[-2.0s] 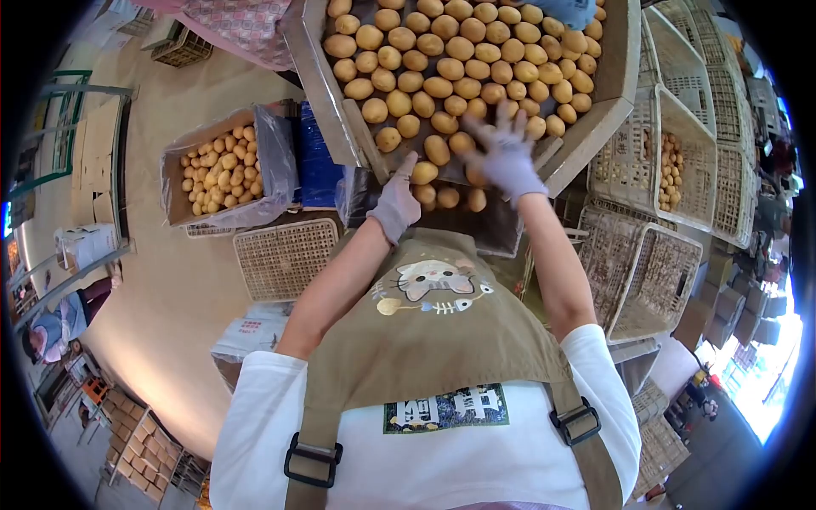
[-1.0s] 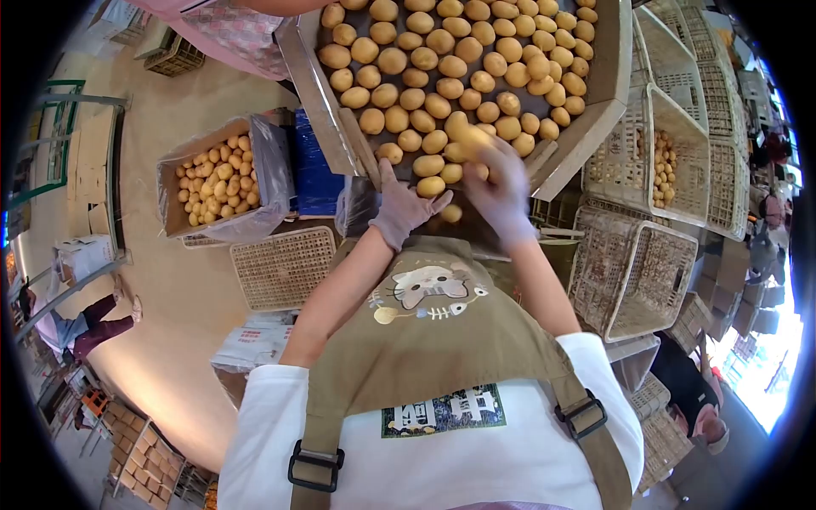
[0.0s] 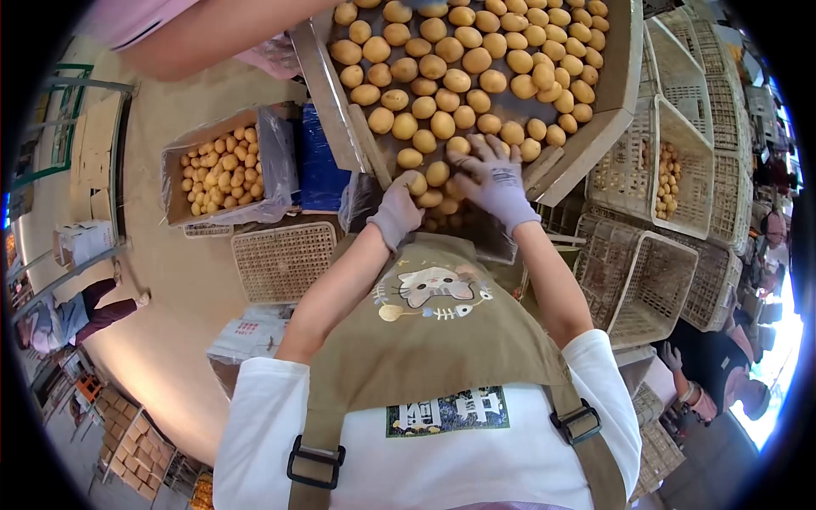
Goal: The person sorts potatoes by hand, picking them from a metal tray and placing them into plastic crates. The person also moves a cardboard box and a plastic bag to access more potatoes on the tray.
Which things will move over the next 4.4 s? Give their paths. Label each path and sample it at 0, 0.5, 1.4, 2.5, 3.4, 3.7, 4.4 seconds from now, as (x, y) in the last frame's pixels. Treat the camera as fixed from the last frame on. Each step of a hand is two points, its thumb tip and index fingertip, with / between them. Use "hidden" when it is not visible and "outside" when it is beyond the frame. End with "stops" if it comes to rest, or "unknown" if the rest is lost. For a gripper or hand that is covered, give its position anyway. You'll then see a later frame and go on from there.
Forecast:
left hand: (426, 187)/(428, 176) (393, 158)/(425, 162) (397, 158)/(438, 157) (402, 152)/(438, 149) (405, 157)/(438, 156) (410, 165)/(420, 166) (396, 154)/(424, 166)
right hand: (460, 179)/(455, 156) (456, 183)/(456, 158) (468, 185)/(463, 142) (544, 100)/(553, 91) (591, 211)/(597, 197) (538, 99)/(538, 85) (529, 133)/(535, 107)

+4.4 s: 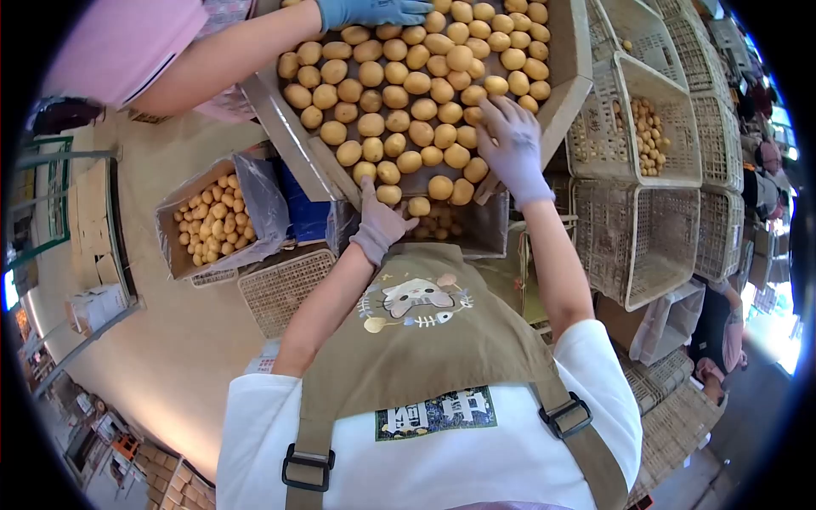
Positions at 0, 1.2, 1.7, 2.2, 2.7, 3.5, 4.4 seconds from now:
yellow potato: hidden (486, 129) (531, 189) hidden hidden hidden hidden
yellow potato: hidden hidden hidden hidden (438, 133) (556, 223) hidden
left hand: (365, 175)/(397, 179) (371, 178)/(392, 180) (359, 180)/(393, 182) (372, 174)/(417, 170) (371, 176)/(416, 171) (368, 180)/(409, 170) (365, 179)/(387, 176)
right hand: (483, 126)/(483, 99) (477, 146)/(478, 126) (517, 192)/(534, 162) (436, 140)/(434, 124) (432, 146)/(438, 122) (544, 241)/(547, 224) (417, 177)/(399, 153)

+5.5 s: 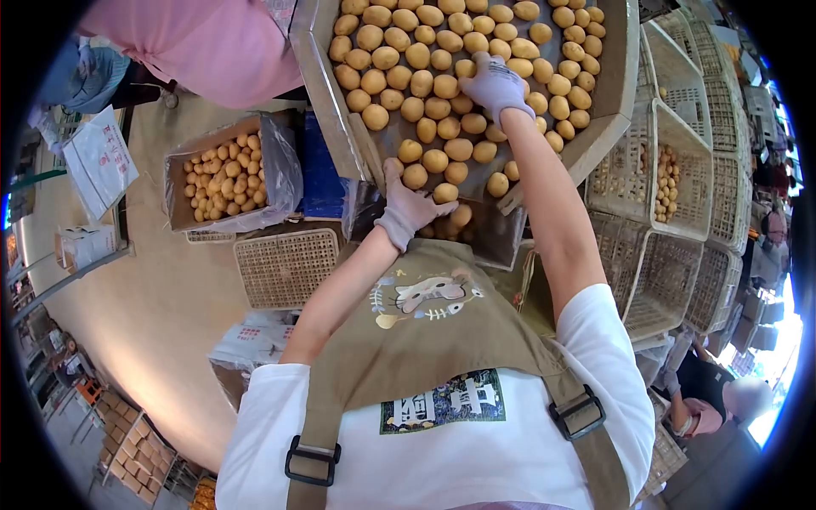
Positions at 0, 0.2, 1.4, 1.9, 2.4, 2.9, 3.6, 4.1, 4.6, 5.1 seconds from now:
yellow potato: (469, 70) (486, 89) hidden hidden hidden hidden hidden hidden hidden hidden
left hand: (389, 157)/(428, 164) (387, 155)/(430, 161) (399, 162)/(421, 168) (404, 165)/(426, 167) (385, 158)/(426, 163) (396, 164)/(430, 168) (388, 159)/(427, 160) (386, 159)/(428, 162) (385, 159)/(425, 165) (399, 167)/(422, 171)
right hand: (463, 80)/(478, 64) (485, 95)/(491, 77) (453, 188)/(454, 156) (487, 160)/(488, 141) (517, 110)/(525, 86) (514, 217)/(522, 189) (507, 87)/(523, 74) (574, 222)/(586, 205) (439, 108)/(440, 91) (467, 193)/(467, 179)

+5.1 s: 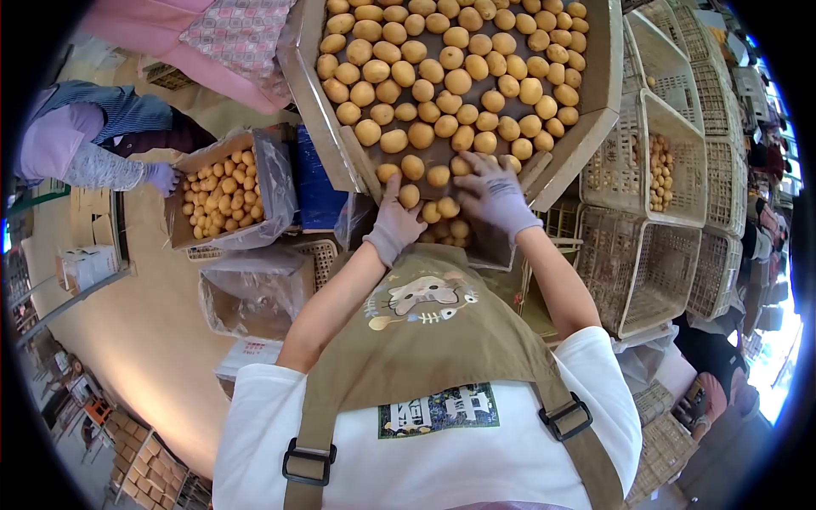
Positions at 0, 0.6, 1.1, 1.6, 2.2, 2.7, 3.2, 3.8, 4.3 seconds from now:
yellow potato: hidden (488, 111) (557, 221) hidden hidden hidden hidden hidden hidden
left hand: (392, 175)/(415, 178) (389, 171)/(426, 168) (393, 170)/(428, 164) (407, 182)/(420, 184) (382, 169)/(424, 168) (378, 168)/(423, 169) (386, 169)/(426, 171) (393, 175)/(424, 173) (387, 167)/(431, 170)
right hand: (461, 197)/(460, 183) (478, 116)/(480, 98) (551, 221)/(564, 202) (458, 176)/(465, 144) (460, 203)/(455, 170) (459, 211)/(450, 174) (420, 211)/(414, 178) (456, 200)/(452, 162) (494, 82)/(490, 58)

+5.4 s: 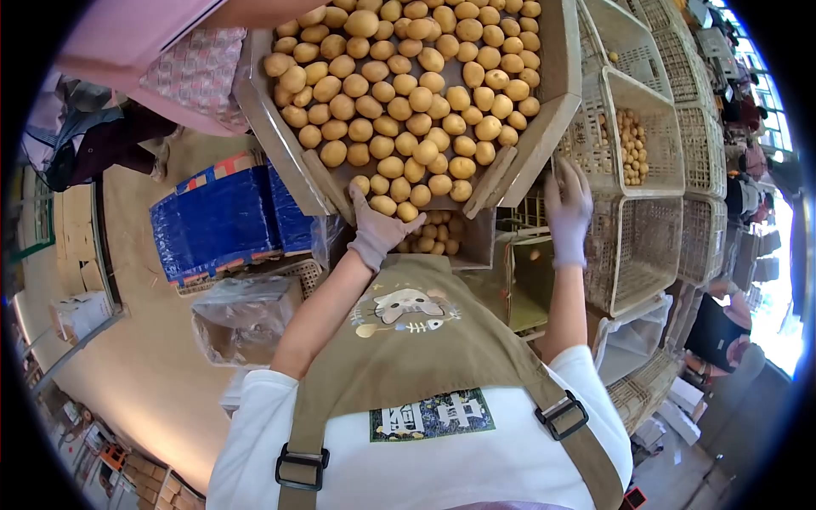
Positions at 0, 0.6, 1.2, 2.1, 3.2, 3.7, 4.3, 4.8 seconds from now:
large yellow potato: hidden hidden hidden (453, 166) (516, 201) hidden hidden hidden
left hand: (351, 182)/(394, 179) (348, 184)/(388, 178) (349, 188)/(390, 182) (351, 187)/(397, 181) (355, 186)/(393, 182) (361, 190)/(388, 188) (354, 192)/(386, 189) (382, 207)/(391, 195)
right hand: (553, 178)/(562, 157) (451, 90)/(459, 73) (525, 219)/(532, 208) (480, 148)/(434, 166) (542, 193)/(512, 183) (460, 196)/(461, 181) (435, 148)/(441, 123) (442, 175)/(439, 155)

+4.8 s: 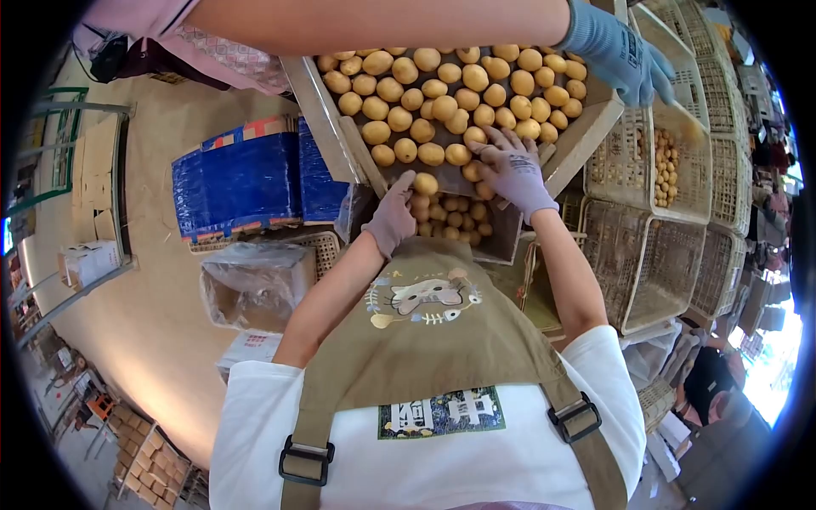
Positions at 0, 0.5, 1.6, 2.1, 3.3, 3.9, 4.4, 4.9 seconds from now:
yellow potato: hidden hidden hidden hidden (538, 108) (576, 212) hidden hidden
left hand: (413, 185)/(424, 175) (389, 163)/(418, 166) (387, 162)/(423, 167) (399, 164)/(417, 171) (395, 161)/(425, 159) (398, 163)/(424, 159) stops
right hand: (478, 162)/(477, 141) (444, 171)/(447, 137) (483, 126)/(500, 98) (480, 134)/(484, 125) (532, 121)/(531, 104) (569, 215)/(583, 196) (449, 170)/(454, 142) (438, 144)/(433, 126)

